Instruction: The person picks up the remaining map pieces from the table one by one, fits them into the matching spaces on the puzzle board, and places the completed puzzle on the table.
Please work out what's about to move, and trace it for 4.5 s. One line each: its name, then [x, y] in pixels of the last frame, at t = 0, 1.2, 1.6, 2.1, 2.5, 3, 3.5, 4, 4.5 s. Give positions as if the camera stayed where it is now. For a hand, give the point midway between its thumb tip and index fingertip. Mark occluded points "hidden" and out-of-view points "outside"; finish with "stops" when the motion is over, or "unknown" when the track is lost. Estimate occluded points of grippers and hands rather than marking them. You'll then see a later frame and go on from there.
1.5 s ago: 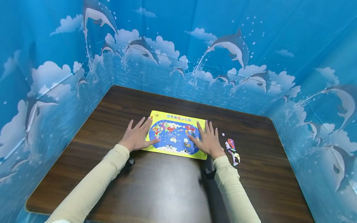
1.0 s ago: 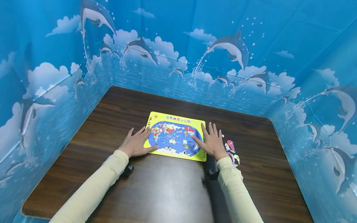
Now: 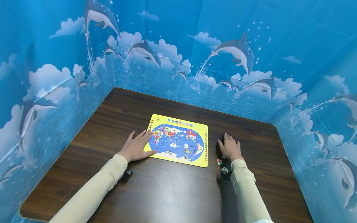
tiny pale puzzle piece: hidden [224, 140] [224, 140] [224, 140] [223, 140] [206, 129] [187, 132] [184, 131] [184, 131]
right hand: [219, 137] [221, 141] [221, 141] [221, 141] [219, 140] [202, 130] [185, 132] [181, 132] [181, 132]

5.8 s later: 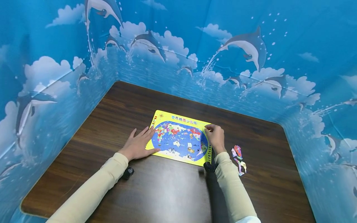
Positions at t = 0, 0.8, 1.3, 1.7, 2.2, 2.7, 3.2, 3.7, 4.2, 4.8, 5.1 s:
large red puzzle piece: [238, 151] [239, 148] [240, 148] [240, 144] [214, 129] [197, 132] stops
right hand: [202, 128] [238, 153] [237, 152] [236, 147] [213, 131] [198, 131] [195, 131] [192, 131] [193, 130] [219, 137] [231, 152]

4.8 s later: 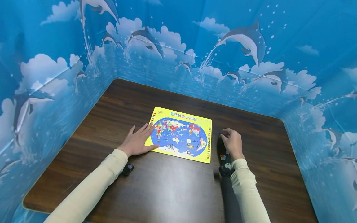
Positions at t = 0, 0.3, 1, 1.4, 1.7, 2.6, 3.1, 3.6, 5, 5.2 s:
wide light pink puzzle piece: [234, 147] [234, 147] [233, 147] [229, 143] [222, 134] [196, 131] stops
right hand: [218, 133] [230, 148] [231, 151] [228, 147] [221, 137] [195, 131] [193, 132] [192, 133] [230, 148] [236, 149]

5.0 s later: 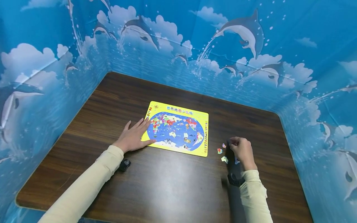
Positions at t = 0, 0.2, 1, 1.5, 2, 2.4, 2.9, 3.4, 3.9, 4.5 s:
small green puzzle piece: hidden hidden [236, 146] [236, 146] [236, 144] [226, 133] [196, 129] [194, 128] stops
right hand: [227, 142] [232, 144] [234, 147] [235, 148] [234, 146] [222, 134] [194, 128] [191, 128] stops

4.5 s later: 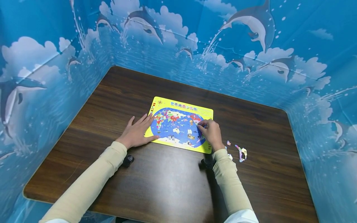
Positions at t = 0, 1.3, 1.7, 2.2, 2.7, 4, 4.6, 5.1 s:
small pink puzzle piece: [229, 143] [229, 143] [229, 143] [229, 143] [229, 142] [230, 142] [222, 134] [207, 132]
right hand: [194, 125] [195, 124] [196, 124] [229, 137] [225, 142] [227, 141] [220, 133] [205, 131]

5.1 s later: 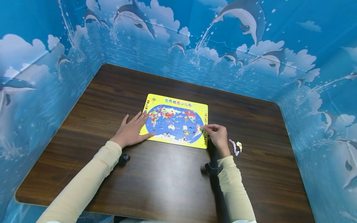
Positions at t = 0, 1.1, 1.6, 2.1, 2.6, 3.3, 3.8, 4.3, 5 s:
long curved purple puzzle piece: [234, 144] [234, 144] [234, 144] [234, 144] [234, 144] [233, 144] [233, 143] [233, 135] [219, 132]
right hand: [200, 128] [197, 125] [196, 124] [200, 123] [230, 134] [233, 149] [233, 148] [231, 141] [218, 133]

